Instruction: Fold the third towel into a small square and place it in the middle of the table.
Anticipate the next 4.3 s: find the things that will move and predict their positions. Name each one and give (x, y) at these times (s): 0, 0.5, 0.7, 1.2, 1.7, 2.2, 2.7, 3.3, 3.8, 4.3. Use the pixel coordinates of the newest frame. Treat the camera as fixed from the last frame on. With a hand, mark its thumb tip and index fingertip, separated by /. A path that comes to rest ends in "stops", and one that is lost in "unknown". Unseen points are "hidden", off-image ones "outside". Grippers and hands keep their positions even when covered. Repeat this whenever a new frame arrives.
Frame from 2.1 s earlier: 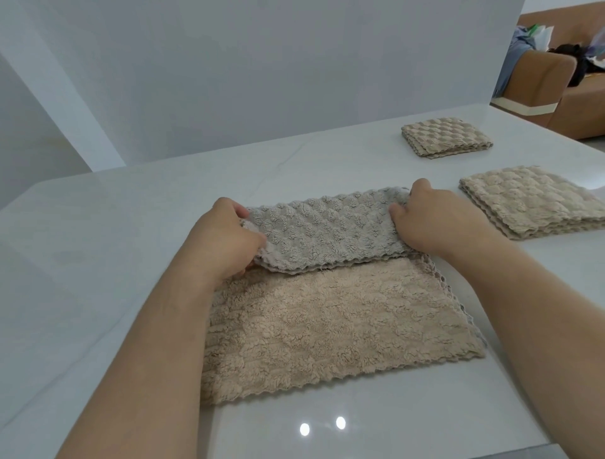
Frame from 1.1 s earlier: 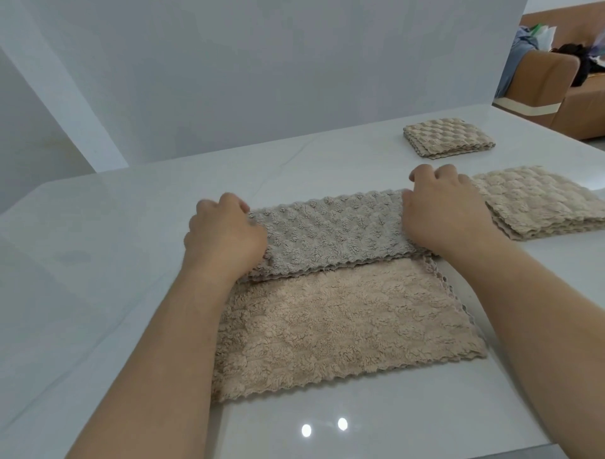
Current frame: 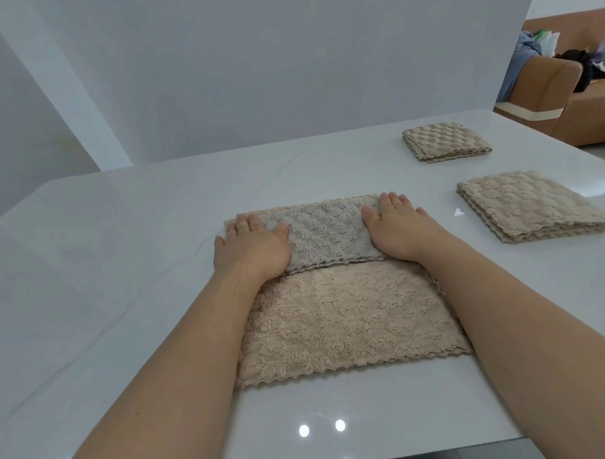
gray textured towel: (327, 234) (330, 234) (341, 234) (341, 228) (346, 223) (339, 224) (305, 236) (291, 240) (282, 235) (282, 239)
left hand: (280, 223)/(248, 213) (277, 208)/(239, 190) (335, 218)/(305, 183) (356, 240)/(321, 201) (358, 241)/(322, 202) (361, 244)/(328, 203) (282, 192)/(281, 187) (253, 175)/(258, 222) (243, 207)/(242, 221) (245, 210)/(253, 228)
right hand: (366, 207)/(386, 193) (409, 190)/(420, 203) (409, 194)/(434, 197) (403, 181)/(416, 191) (369, 144)/(380, 127) (321, 178)/(324, 186) (288, 163)/(291, 171) (266, 185)/(256, 170) (298, 198)/(311, 196) (287, 209)/(303, 193)

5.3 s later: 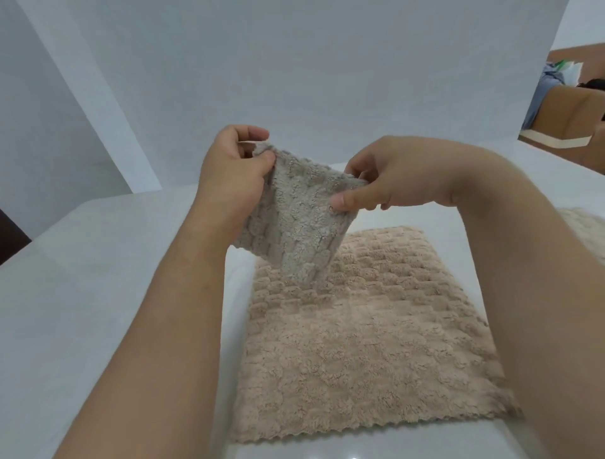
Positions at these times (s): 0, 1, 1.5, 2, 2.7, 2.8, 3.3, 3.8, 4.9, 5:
gray textured towel: (297, 216) (285, 202) (272, 204) (243, 200) (246, 190) (248, 190) (246, 194) (296, 195) (324, 189) (323, 190)
left hand: (269, 147)/(266, 133) (261, 146)/(261, 161) (236, 146)/(234, 165) (209, 161)/(216, 174) (208, 162)/(222, 174) (201, 157)/(207, 171) (216, 137)/(212, 148) (254, 146)/(251, 158) (297, 183)/(293, 176) (298, 186)/(297, 178)
right hand: (328, 200)/(346, 193) (319, 159)/(340, 175) (308, 177)/(320, 160) (273, 243)/(279, 181) (315, 191)/(302, 160) (320, 186)/(306, 164) (313, 225)/(302, 195) (336, 147)/(324, 185) (346, 186)/(344, 189) (349, 187)/(347, 189)

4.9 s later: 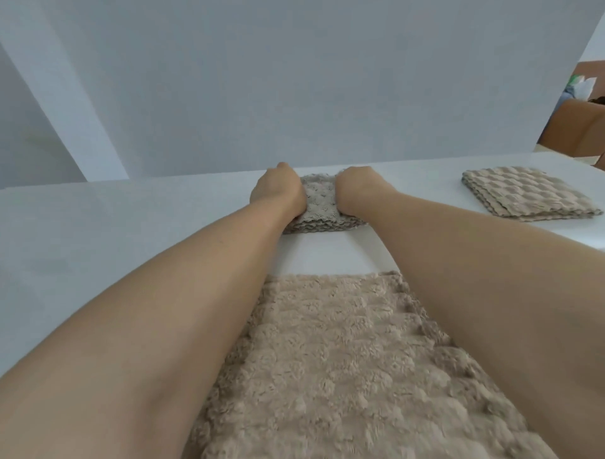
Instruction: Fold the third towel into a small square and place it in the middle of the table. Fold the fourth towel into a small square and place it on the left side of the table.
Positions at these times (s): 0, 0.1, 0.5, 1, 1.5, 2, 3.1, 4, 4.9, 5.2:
beige textured towel: (345, 369) (345, 369) (345, 369) (345, 369) (345, 369) (345, 369) (356, 363) (353, 376) (359, 393) (357, 385)
left hand: (285, 188)/(280, 177) (286, 193)/(285, 181) (292, 159)/(282, 152) (317, 196)/(311, 180) (307, 186)/(302, 175) (278, 314)/(272, 274) (250, 333)/(242, 283) (229, 342)/(238, 260) (338, 454)/(306, 403) (351, 441)/(269, 416)
right hand: (351, 197)/(348, 202) (354, 198)/(351, 201) (358, 162)/(366, 154) (339, 192)/(339, 178) (354, 175)/(358, 131) (445, 285)/(429, 244) (457, 291)/(455, 293) (450, 368)/(415, 296) outside/(445, 413) outside/(433, 432)

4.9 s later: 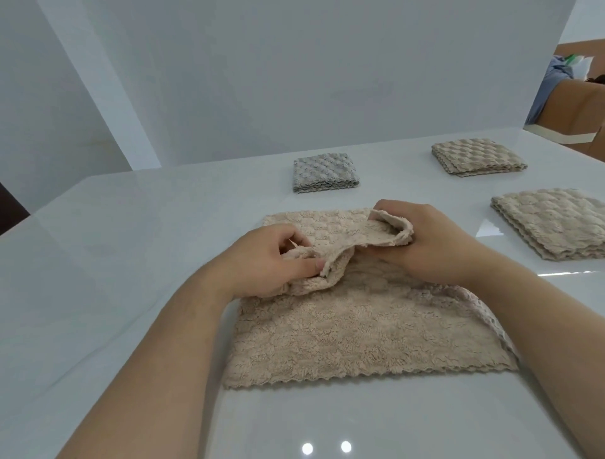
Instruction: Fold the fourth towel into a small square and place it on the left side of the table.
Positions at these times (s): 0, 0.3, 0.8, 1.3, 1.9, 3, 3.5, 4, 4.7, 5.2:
beige textured towel: (352, 293) (350, 290) (354, 258) (346, 242) (345, 238) (345, 240) (350, 238) (349, 242) stops
left hand: (326, 262)/(312, 253) (329, 240)/(293, 259) (323, 243)/(308, 219) (299, 240)/(290, 215) (277, 228)/(285, 205) (281, 208)/(273, 215) (274, 233)/(273, 211) (282, 259)/(273, 222) (279, 264)/(270, 226) (284, 273)/(271, 238)
right hand: (360, 247)/(374, 239) (363, 285)/(377, 266) (384, 232)/(367, 213) (386, 232)/(393, 213) (398, 209)/(393, 192) (427, 179)/(411, 195) (433, 216)/(413, 197) (437, 234)/(404, 222) (445, 241)/(409, 221) (440, 245)/(409, 224)

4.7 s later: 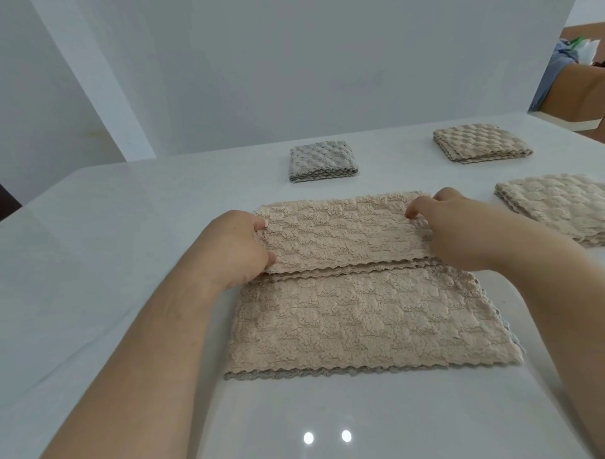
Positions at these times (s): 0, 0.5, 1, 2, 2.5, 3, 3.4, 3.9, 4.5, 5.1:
beige textured towel: (346, 234) (347, 236) (342, 236) (342, 236) (344, 235) (347, 231) (307, 154) (269, 153) (271, 150) (253, 141)
left hand: (274, 255)/(264, 216) (279, 265)/(265, 228) (320, 194)/(310, 164) (287, 211)/(279, 224) (269, 212)/(270, 212) (270, 184)/(254, 179) (237, 112)/(263, 101) (260, 108)/(275, 101) (268, 92)/(268, 64) (246, 68)/(243, 48)
right hand: (447, 230)/(410, 210) (442, 234)/(410, 213) (360, 196)/(361, 177) (396, 202)/(418, 197) (422, 201)/(418, 203) (417, 193)/(413, 177) (372, 108)/(357, 119) (289, 126)/(291, 131) (280, 105)/(295, 102) (281, 132)/(325, 146)

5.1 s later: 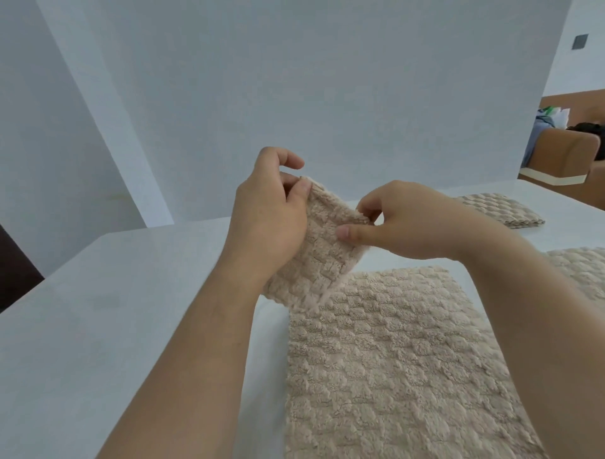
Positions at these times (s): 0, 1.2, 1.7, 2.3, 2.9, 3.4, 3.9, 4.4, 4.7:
beige textured towel: (318, 246) (324, 244) (324, 250) (317, 225) (320, 223) (319, 257) (306, 261) (195, 248) (171, 246)
left hand: (302, 176)/(302, 161) (280, 170)/(283, 154) (323, 184)/(299, 221) (286, 167)/(282, 191) (284, 176)/(280, 201) (290, 239)/(282, 237) (283, 248)/(291, 235) (173, 245)/(184, 231) (150, 246)/(163, 233)
right hand: (334, 229)/(369, 236) (342, 212)/(350, 220) (347, 209)/(355, 208) (339, 194)/(341, 223) (351, 176)/(362, 200) (342, 230)/(356, 217) (324, 251)/(322, 240) (212, 243)/(218, 235) (189, 247)/(193, 241)

